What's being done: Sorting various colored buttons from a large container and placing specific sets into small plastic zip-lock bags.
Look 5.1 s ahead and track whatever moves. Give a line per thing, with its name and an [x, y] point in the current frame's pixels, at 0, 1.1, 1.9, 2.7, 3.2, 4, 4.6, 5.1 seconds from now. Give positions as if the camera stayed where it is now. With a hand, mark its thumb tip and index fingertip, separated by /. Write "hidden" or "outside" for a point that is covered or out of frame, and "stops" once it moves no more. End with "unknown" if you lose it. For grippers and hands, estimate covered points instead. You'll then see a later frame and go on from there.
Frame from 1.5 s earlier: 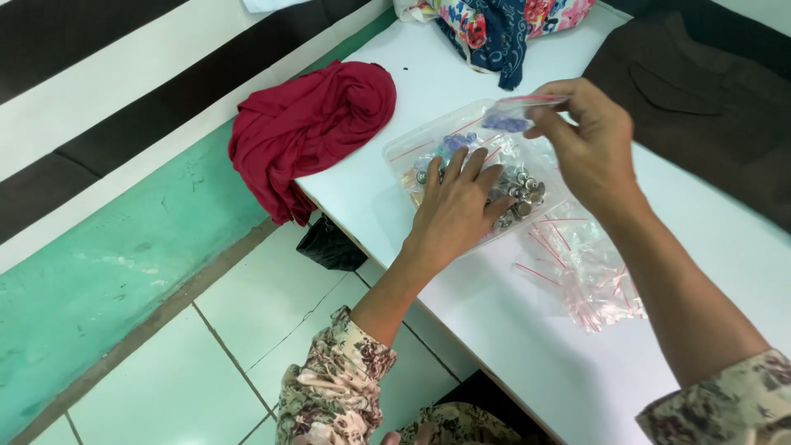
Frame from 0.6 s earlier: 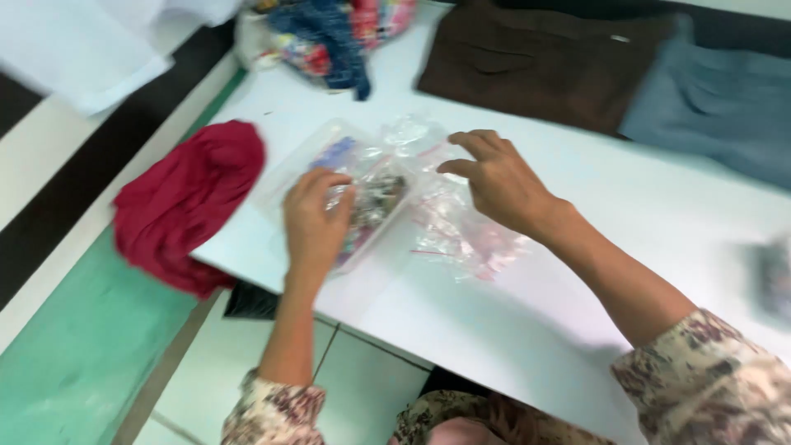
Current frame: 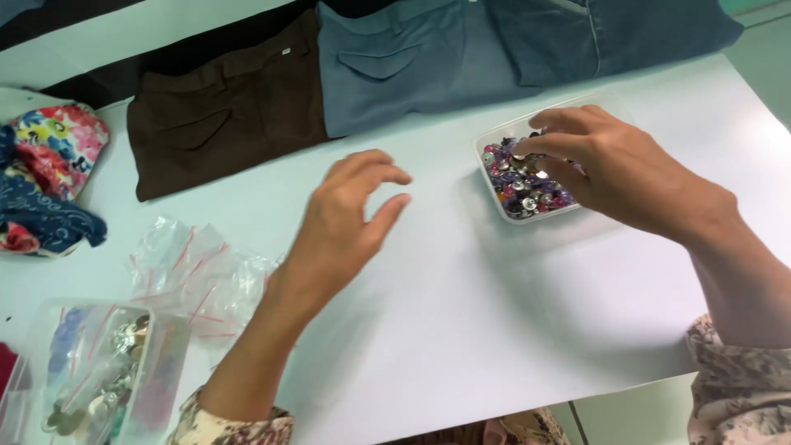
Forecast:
purple button: hidden hidden hidden hidden [432, 187] [413, 191] stops
purple button: hidden hidden hidden hidden [445, 190] [423, 190] stops
left hand: [403, 201]/[405, 181] [577, 147]/[581, 118] [557, 168]/[559, 156] [551, 170]/[550, 158] [428, 189]/[429, 185] [406, 195]/[404, 188] [506, 175]/[507, 166] [566, 175]/[551, 175]
right hand: [537, 170]/[514, 157] [608, 134]/[590, 130] [626, 146]/[601, 158] [591, 147]/[568, 156] [460, 186]/[442, 186] [430, 195]/[416, 183] [585, 145]/[594, 170] [597, 160]/[614, 159]

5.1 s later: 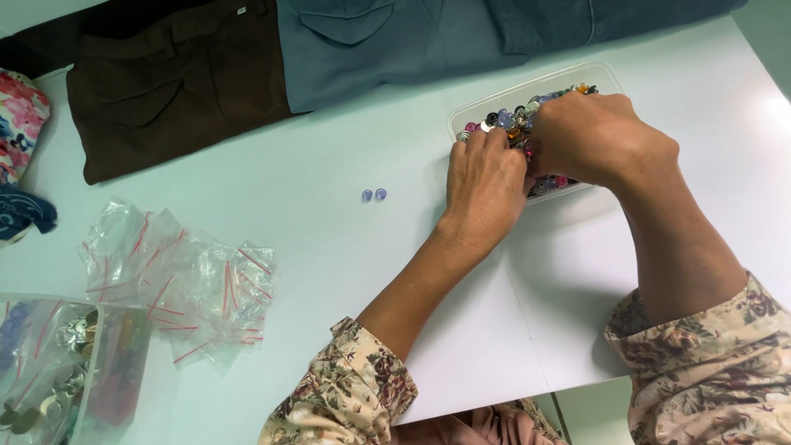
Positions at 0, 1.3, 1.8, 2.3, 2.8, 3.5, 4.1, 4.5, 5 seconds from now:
purple button: hidden hidden [462, 175] [382, 216] stops
left hand: [528, 175]/[512, 176] [535, 172]/[527, 159] [459, 187]/[460, 175] [365, 228]/[358, 222] [364, 226]/[357, 219] [362, 229]/[355, 211] [433, 201]/[440, 193] [497, 179]/[507, 186] [503, 181]/[494, 181]
right hand: [554, 164]/[570, 164] [560, 160]/[568, 171] [480, 174]/[472, 177] [391, 217]/[386, 208] [389, 221]/[382, 209] [392, 222]/[382, 202] [553, 155]/[565, 174] [570, 167]/[580, 172] [568, 159]/[572, 164]

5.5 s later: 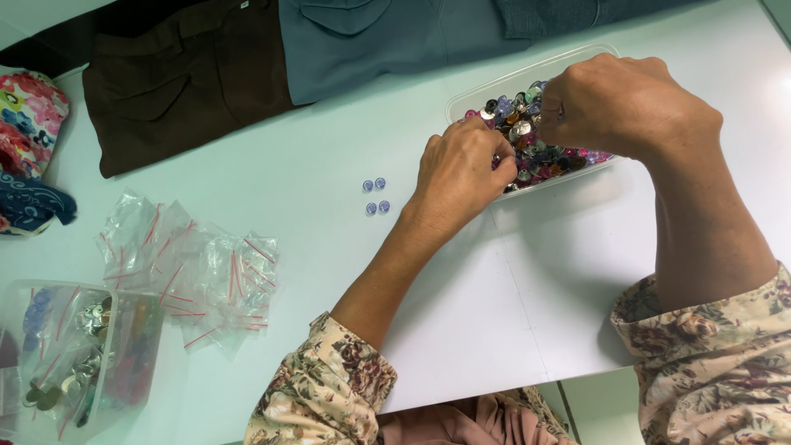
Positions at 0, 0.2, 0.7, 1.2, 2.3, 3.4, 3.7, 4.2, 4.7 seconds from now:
purple button: hidden hidden [409, 224] [385, 235] stops
left hand: [501, 158]/[508, 171] [490, 159]/[497, 161] [365, 239]/[376, 243] [362, 241]/[362, 240] [357, 234]/[356, 225] [458, 160]/[468, 166] [467, 155]/[478, 151] [481, 153]/[479, 144] [371, 249]/[377, 229]
right hand: [559, 127]/[569, 147] [543, 130]/[568, 141] [407, 228]/[412, 214] [386, 240]/[387, 229] [384, 242]/[382, 223] [549, 141]/[517, 166] [549, 141]/[505, 163] [516, 131]/[520, 155] [419, 213]/[416, 203]

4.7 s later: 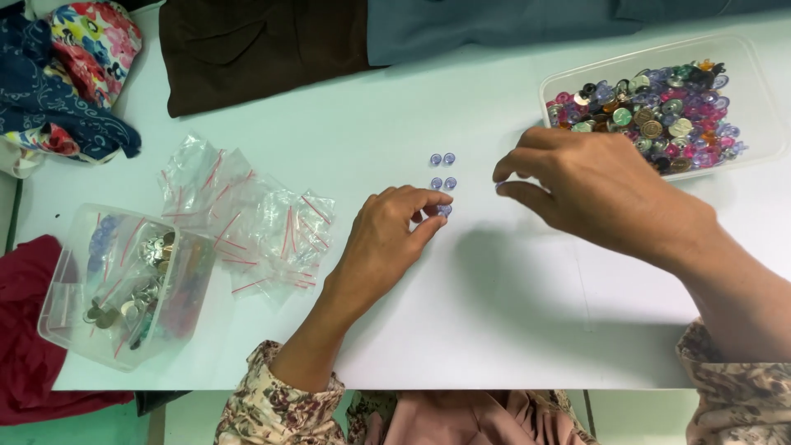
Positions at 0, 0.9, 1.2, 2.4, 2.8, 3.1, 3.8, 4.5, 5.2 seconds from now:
purple button: [499, 187] [440, 239] [440, 239] hidden hidden [442, 238] stops
purple button: hidden hidden hidden hidden hidden hidden hidden [480, 251] [440, 273]
left hand: [443, 221]/[450, 201] [421, 243]/[423, 231] [421, 243]/[424, 231] [503, 172]/[512, 162] [607, 104]/[641, 90] [651, 114]/[649, 102] [661, 119]/[656, 99] [424, 274]/[426, 259] [420, 281]/[417, 268]
right hand: [505, 189]/[502, 178] [443, 238]/[441, 231] [444, 240]/[441, 232] [609, 124]/[602, 128] [774, 92]/[731, 113] [757, 116]/[741, 126] [742, 100]/[728, 124] [483, 259]/[479, 253] [446, 280]/[436, 264]

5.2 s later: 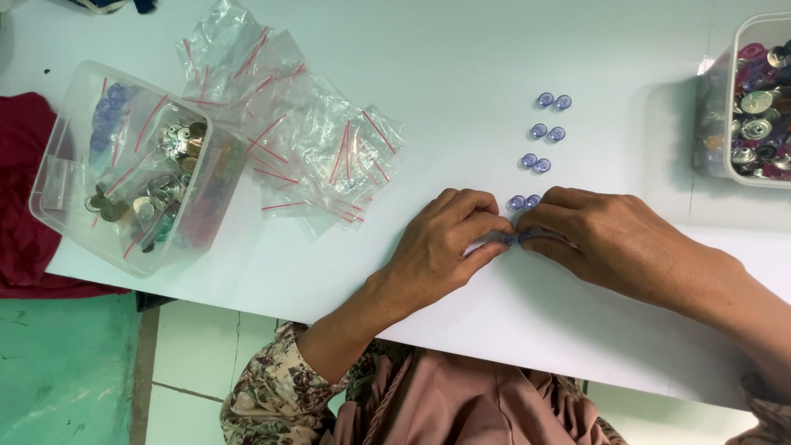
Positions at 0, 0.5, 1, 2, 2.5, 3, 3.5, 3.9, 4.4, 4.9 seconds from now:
small clear zip bag: hidden hidden [338, 162] [337, 168] [472, 70] [472, 125] [472, 123] [459, 130] [461, 131] [469, 130]
left hand: [503, 243]/[507, 228] [501, 252]/[510, 224] [342, 160]/[340, 146] [368, 170]/[352, 144] [486, 84]/[471, 93] [490, 121]/[476, 118] [505, 169]/[514, 66] [487, 175]/[506, 95] [493, 170]/[494, 95] [498, 174]/[499, 102]
right hand: [532, 247]/[520, 226] [537, 249]/[521, 226] [470, 233]/[456, 217] [369, 160]/[361, 153] [584, 63]/[584, 32] [501, 132]/[492, 102] [499, 136]/[489, 128] [491, 152]/[485, 142] [518, 134]/[463, 101] [557, 94]/[543, 74]

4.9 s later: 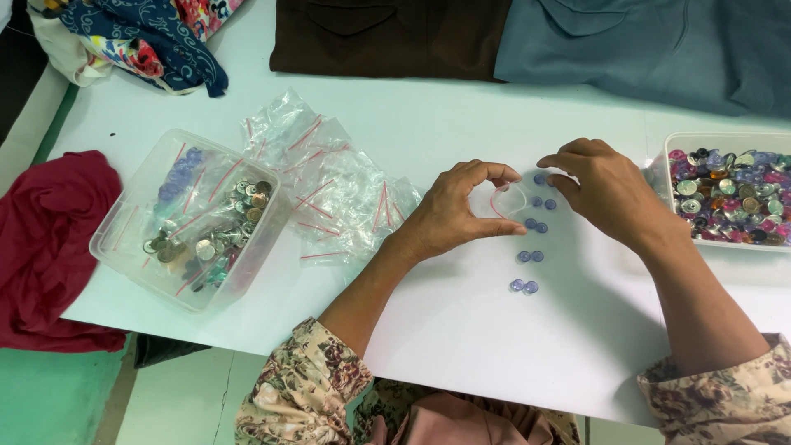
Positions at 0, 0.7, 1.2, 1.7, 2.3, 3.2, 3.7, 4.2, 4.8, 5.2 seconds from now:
purple button: [539, 179] [539, 178] [525, 192] [518, 200] hidden hidden hidden hidden hidden hidden
purple button: [551, 180] [549, 178] [534, 191] [527, 200] hidden hidden hidden hidden hidden hidden
right hand: [553, 179]/[541, 165] [549, 181]/[532, 175] [533, 201]/[518, 182] [529, 209]/[504, 189] [547, 201]/[535, 186] [543, 202]/[534, 199] [549, 198]/[538, 189] [538, 207]/[524, 188] [533, 230]/[526, 224] [535, 225]/[532, 229]

